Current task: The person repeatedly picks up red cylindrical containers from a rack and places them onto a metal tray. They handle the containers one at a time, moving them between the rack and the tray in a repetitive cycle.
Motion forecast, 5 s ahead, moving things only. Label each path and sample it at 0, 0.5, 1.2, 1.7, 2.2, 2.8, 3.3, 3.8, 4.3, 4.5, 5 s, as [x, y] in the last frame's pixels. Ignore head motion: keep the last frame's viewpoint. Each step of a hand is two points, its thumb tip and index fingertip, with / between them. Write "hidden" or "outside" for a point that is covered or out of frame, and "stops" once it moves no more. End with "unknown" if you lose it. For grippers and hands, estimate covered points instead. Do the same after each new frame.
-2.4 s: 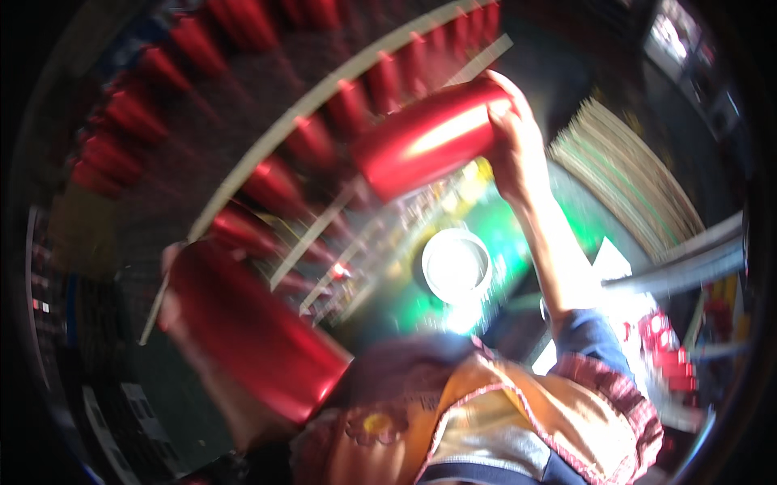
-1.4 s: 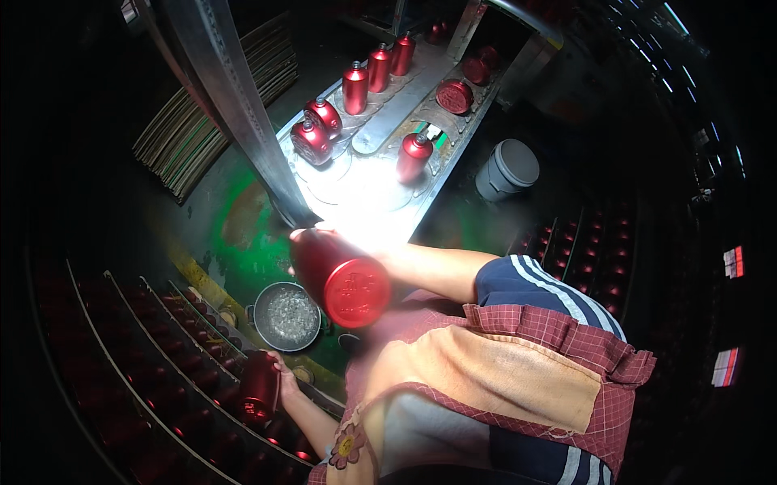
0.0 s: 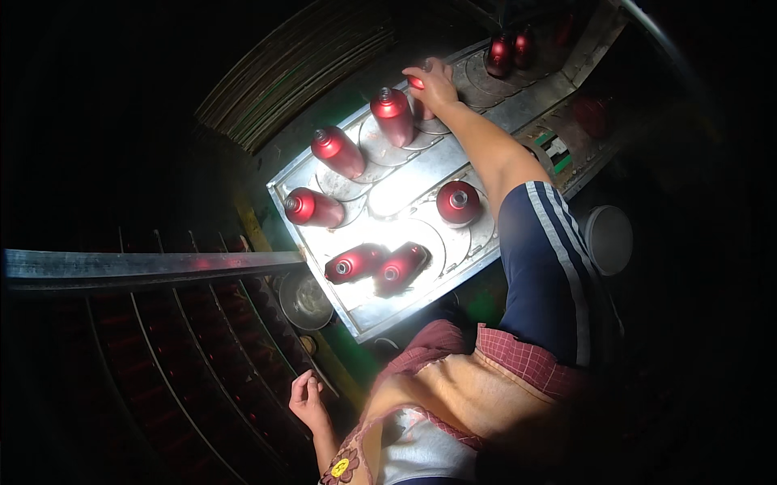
red metal bottle: [420, 95] [435, 134] hidden hidden hidden hidden hidden hidden hidden hidden hidden
red metal bottle: hidden hidden [101, 389] [100, 383] [166, 330] [210, 309] [354, 326] [518, 239] [326, 165] [331, 185] [276, 374]
red metal bottle: hidden hidden outside outside [191, 470] [231, 348] [262, 362] [385, 266] [444, 241] hidden hidden
left hand: [312, 380]/[310, 373] [239, 443]/[236, 440] [148, 479]/[139, 478] [149, 482]/[139, 483] [185, 476]/[179, 458] [236, 343]/[237, 333] [236, 340]/[244, 331] [405, 262]/[401, 249] [350, 338]/[349, 331] [323, 383]/[319, 377] [228, 471]/[223, 467]
right hand: [411, 91]/[403, 73] [438, 108]/[425, 83] [98, 409]/[85, 405] [93, 401]/[81, 395] [136, 341]/[139, 336] [187, 326]/[183, 336] [310, 306]/[296, 305] [562, 226]/[558, 185] [313, 186]/[291, 166] [321, 206]/[298, 198] [217, 377]/[194, 358]

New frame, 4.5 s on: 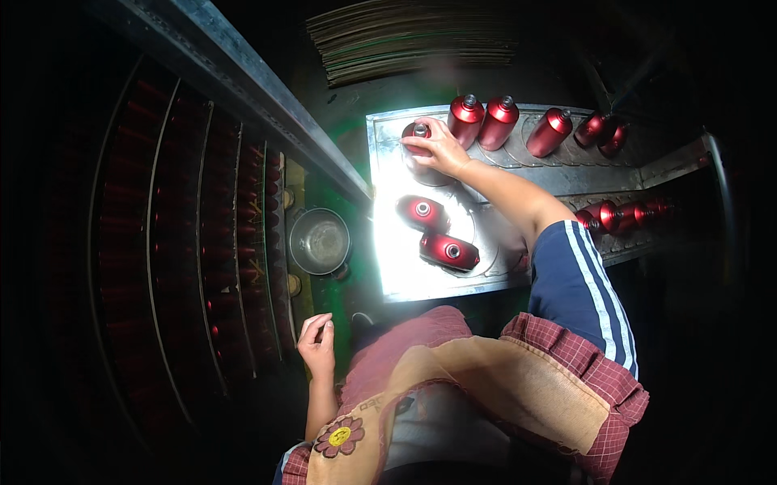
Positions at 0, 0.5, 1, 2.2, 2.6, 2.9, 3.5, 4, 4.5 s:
red metal bottle: [419, 148] [313, 289] hidden hidden hidden hidden hidden hidden hidden
red metal bottle: hidden hidden [50, 323] [63, 299] [162, 239] [196, 212] [262, 260] [533, 119] [512, 114]
red metal bottle: hidden hidden [71, 412] [92, 428] [174, 368] [218, 267] [224, 261] [292, 301] [437, 146]
left hand: [329, 323]/[329, 315] [167, 377]/[164, 371] [118, 460]/[113, 454] unknown
right hand: [416, 157]/[402, 139] [338, 247]/[321, 209] [58, 322]/[48, 329] [51, 297]/[37, 275] [163, 219]/[169, 217] [203, 209]/[198, 220] [284, 210]/[269, 207] [525, 112]/[532, 96] [537, 159]/[539, 139]

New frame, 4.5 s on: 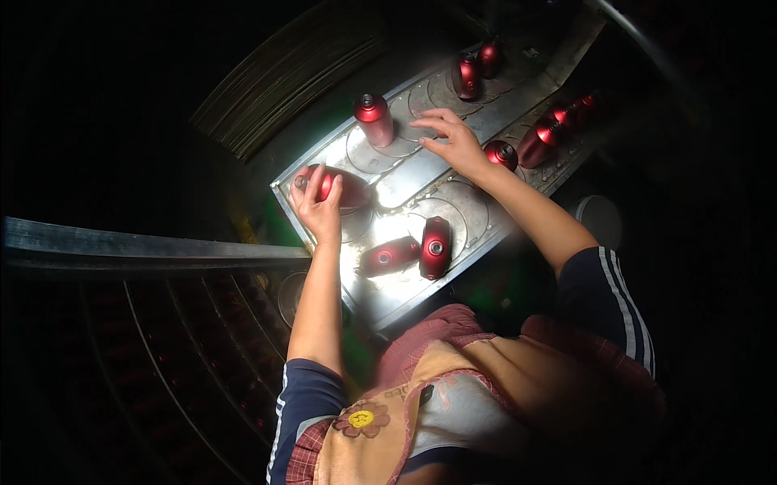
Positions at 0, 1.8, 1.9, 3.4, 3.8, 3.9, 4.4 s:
red metal bottle: hidden [137, 480] [137, 480] [186, 352] [206, 325] [206, 334] [479, 277]
red metal bottle: hidden outside outside [241, 420] [250, 341] [242, 349] [261, 377]
left hand: [339, 179]/[325, 166] outside outside [215, 421]/[217, 407] [248, 344]/[249, 334] [244, 344]/[244, 335] [239, 364]/[249, 350]
right hand: [423, 145]/[414, 125] [141, 477]/[133, 483] [144, 482]/outside [178, 347]/[182, 346] [204, 318]/[194, 332] [206, 318]/[195, 335] [512, 277]/[517, 244]

